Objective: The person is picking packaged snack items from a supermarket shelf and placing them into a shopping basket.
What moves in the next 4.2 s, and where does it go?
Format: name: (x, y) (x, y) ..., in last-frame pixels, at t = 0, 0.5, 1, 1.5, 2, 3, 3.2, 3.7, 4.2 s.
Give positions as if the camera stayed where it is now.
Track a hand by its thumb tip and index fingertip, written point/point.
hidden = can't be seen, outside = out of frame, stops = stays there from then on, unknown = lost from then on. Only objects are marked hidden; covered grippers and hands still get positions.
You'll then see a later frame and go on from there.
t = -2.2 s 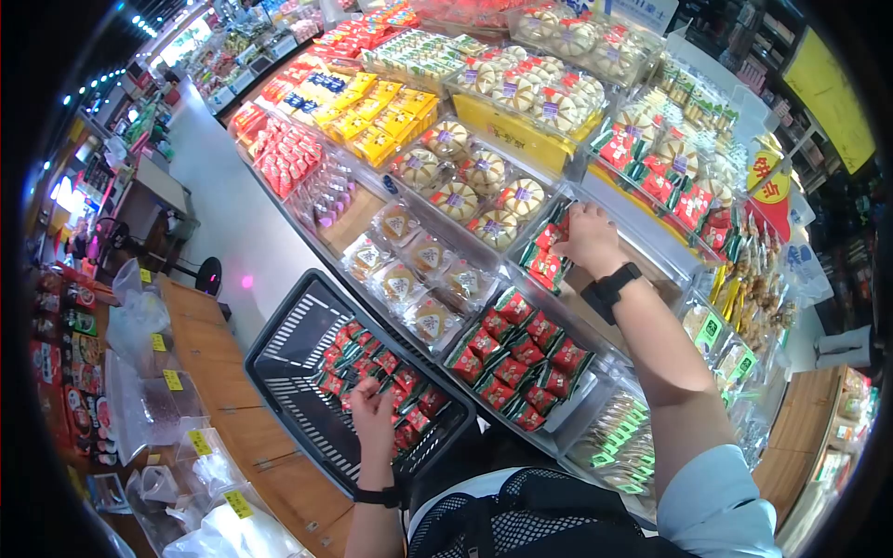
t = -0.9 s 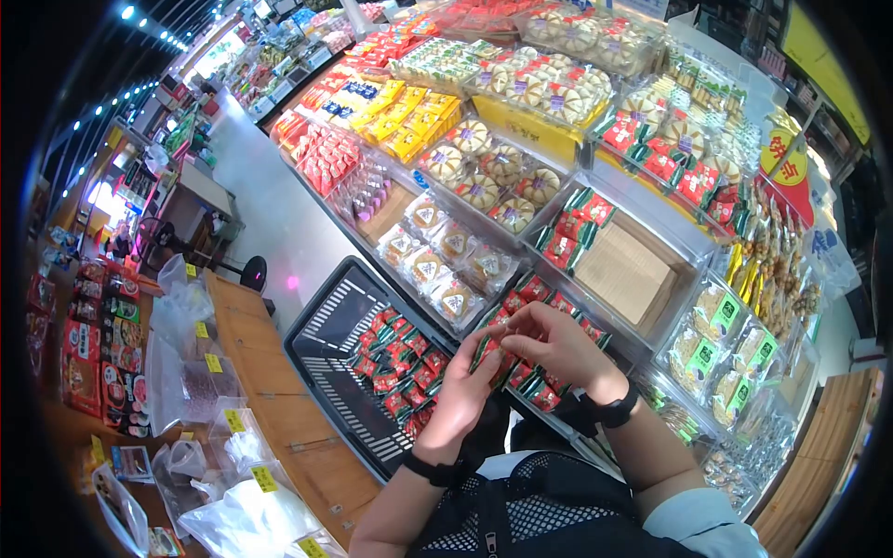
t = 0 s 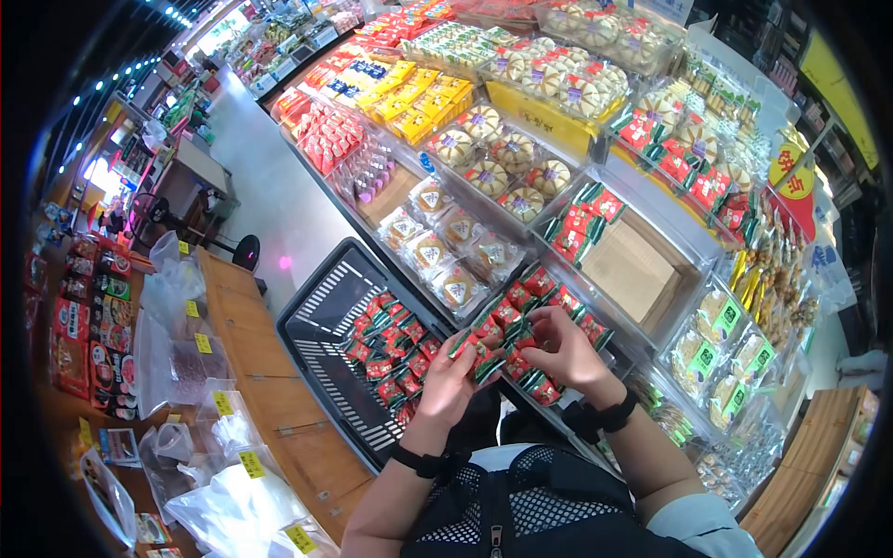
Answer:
red and green snack packet: (481, 349) (491, 351) (466, 352) (369, 349) (384, 356) hidden hidden hidden hidden
red and green snack packet: (606, 205) (606, 205) (606, 205) (606, 205) (606, 205) (590, 200) (590, 203) (585, 206) (484, 334)
left hand: (472, 345)/(477, 331) (459, 344)/(478, 333) (471, 352)/(470, 337) (372, 344)/(370, 341) (392, 359)/(379, 359) (449, 385)/(448, 373) (464, 385)/(466, 374) (465, 389)/(469, 380) (487, 344)/(498, 322)
right hand: (527, 352)/(532, 322) (500, 356)/(494, 341) (476, 369)/(478, 336) (496, 355)/(495, 338) (492, 338)/(488, 322) (602, 206)/(604, 192) (589, 222)/(591, 207) (587, 227)/(594, 209) (501, 350)/(493, 314)

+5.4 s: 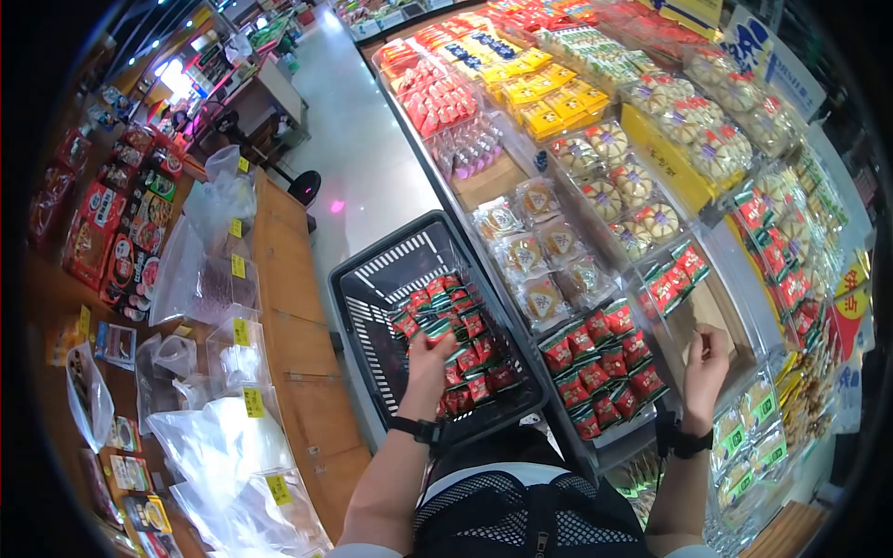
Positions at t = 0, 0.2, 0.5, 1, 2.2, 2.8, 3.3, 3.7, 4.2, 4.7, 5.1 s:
red and green snack packet: (435, 332) (407, 338) (410, 343) (416, 348) hidden hidden hidden hidden hidden hidden hidden
red and green snack packet: (675, 278) (675, 278) (675, 278) (675, 278) (674, 277) (568, 361) (556, 376) (573, 356) (529, 344) (407, 316) (399, 303)
red and green snack packet: hidden hidden hidden hidden hidden (706, 287) (678, 284) (610, 347) (536, 354) (409, 316) (402, 300)
left hand: (450, 335)/(446, 327) (421, 341)/(412, 338) (419, 347)/(404, 344) (423, 347)/(405, 342) (544, 381)/(552, 373) (559, 359)/(568, 344) (553, 364)/(563, 357) (557, 352)/(575, 349) (537, 341)/(551, 335) (421, 311)/(418, 313) (408, 302)/(391, 302)
right hand: (698, 336)/(698, 330) (692, 336)/(693, 333) (690, 333)/(690, 332) (692, 334)/(691, 333) (668, 298)/(678, 284) (608, 352)/(612, 337) (665, 305)/(671, 301) (624, 359)/(617, 364) (604, 348)/(603, 348) (685, 319)/(685, 330) (687, 321)/(685, 338)

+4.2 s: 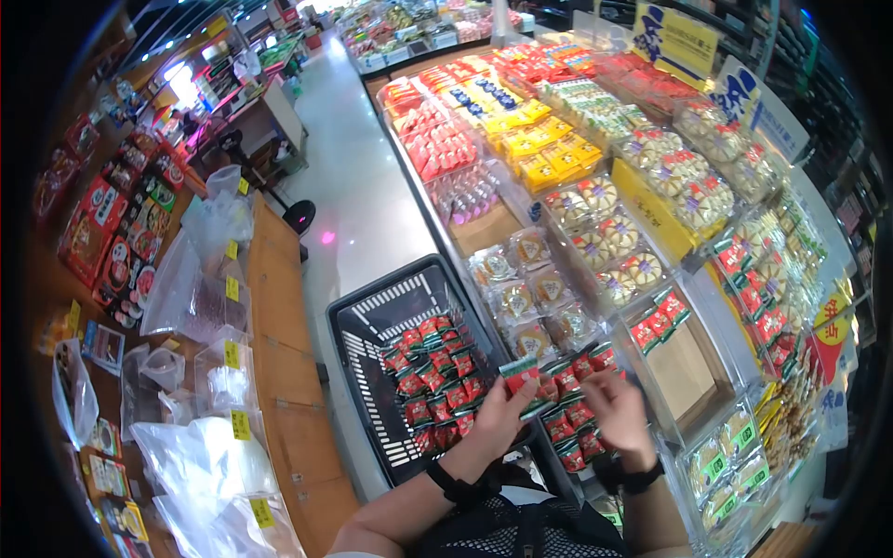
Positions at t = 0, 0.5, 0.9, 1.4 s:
red and green snack packet: (520, 382) (401, 353) (392, 340) (409, 330)
red and green snack packet: (529, 391) (405, 353) (396, 338) hidden
left hand: (529, 380)/(541, 374) (415, 349)/(412, 351) (401, 339)/(384, 339) (406, 336)/(390, 323)
right hand: (591, 386)/(589, 386) (666, 359)/(666, 369) (668, 361)/(666, 376) (663, 356)/(664, 367)

